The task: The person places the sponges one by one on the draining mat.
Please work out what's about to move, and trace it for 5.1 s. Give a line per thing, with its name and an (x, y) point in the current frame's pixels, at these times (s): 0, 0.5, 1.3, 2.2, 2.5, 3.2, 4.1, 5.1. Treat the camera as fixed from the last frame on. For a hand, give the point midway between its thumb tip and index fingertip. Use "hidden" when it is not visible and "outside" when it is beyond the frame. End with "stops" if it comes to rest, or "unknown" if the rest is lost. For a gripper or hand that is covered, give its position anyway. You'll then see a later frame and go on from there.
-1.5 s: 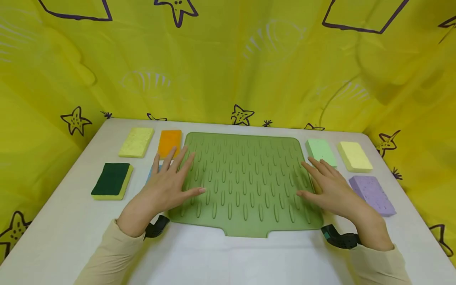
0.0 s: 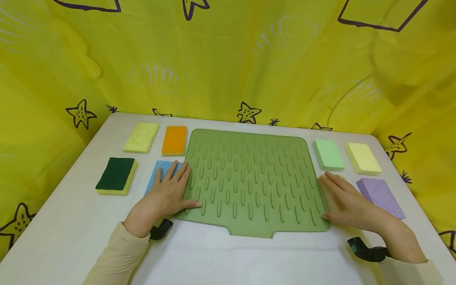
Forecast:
beige sponge: (337, 193) (337, 193) (335, 193) (335, 191) (327, 189) (300, 186) (277, 185) (256, 190)
left hand: (197, 185) (193, 195) unknown
right hand: (326, 195) (331, 195) (333, 195) (334, 192) (325, 189) (297, 186) (275, 185) (254, 191)

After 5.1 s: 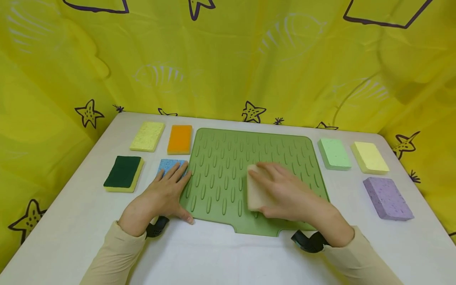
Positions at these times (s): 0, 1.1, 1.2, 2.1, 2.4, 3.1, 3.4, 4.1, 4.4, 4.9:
beige sponge: (261, 188) (238, 190) (236, 190) (214, 191) (209, 190) (202, 190) stops
right hand: (259, 189) (234, 192) (232, 192) (210, 192) (205, 191) (198, 193) (198, 194) (206, 186) (218, 182) (238, 179)

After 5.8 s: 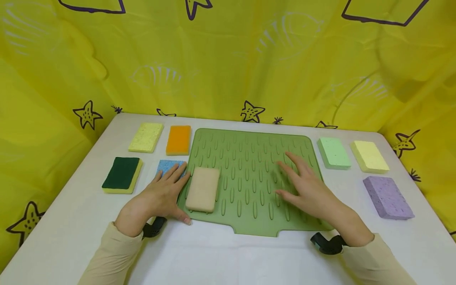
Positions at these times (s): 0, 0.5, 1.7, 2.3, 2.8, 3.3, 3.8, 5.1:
purple sponge: (388, 197) (388, 197) (388, 197) (388, 197) (388, 197) (386, 195) (386, 196) (367, 193)
right hand: (281, 177) (297, 178) (339, 179) (359, 183) (368, 186) (374, 186) (378, 186) (357, 180)

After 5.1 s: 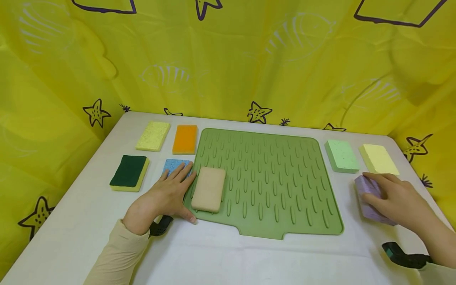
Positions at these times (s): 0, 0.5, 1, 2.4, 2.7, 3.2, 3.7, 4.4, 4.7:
purple sponge: (377, 199) (361, 196) (348, 193) (311, 185) (308, 186) (296, 186) (287, 188) (274, 189) (267, 190)
right hand: (366, 184) (352, 182) (339, 179) (304, 171) (301, 172) (290, 172) (281, 175) (267, 177) (260, 178)

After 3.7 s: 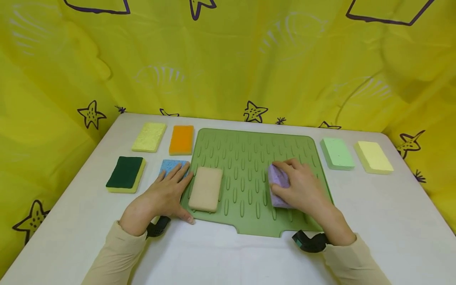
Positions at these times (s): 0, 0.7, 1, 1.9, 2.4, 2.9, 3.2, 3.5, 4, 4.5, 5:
purple sponge: (284, 186) (271, 187) (264, 189) (246, 191) (242, 191) stops
right hand: (277, 173) (264, 175) (256, 177) (237, 179) (233, 180) (231, 183) (232, 182) (242, 175) (265, 169) (284, 165) (299, 162)

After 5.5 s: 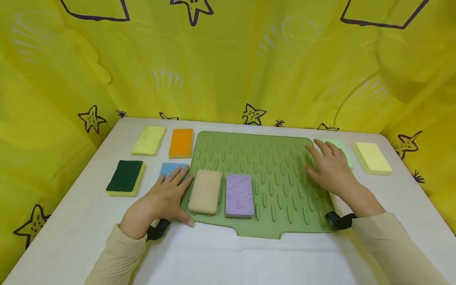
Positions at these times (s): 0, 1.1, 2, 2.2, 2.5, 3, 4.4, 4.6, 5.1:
mint green sponge: (337, 154) (337, 154) (337, 154) (334, 155) (334, 155) (336, 156) (316, 159) (312, 161) (302, 165)
right hand: (311, 156) (323, 147) (328, 144) (328, 144) (328, 145) (331, 145) (309, 148) (306, 150) (296, 154)

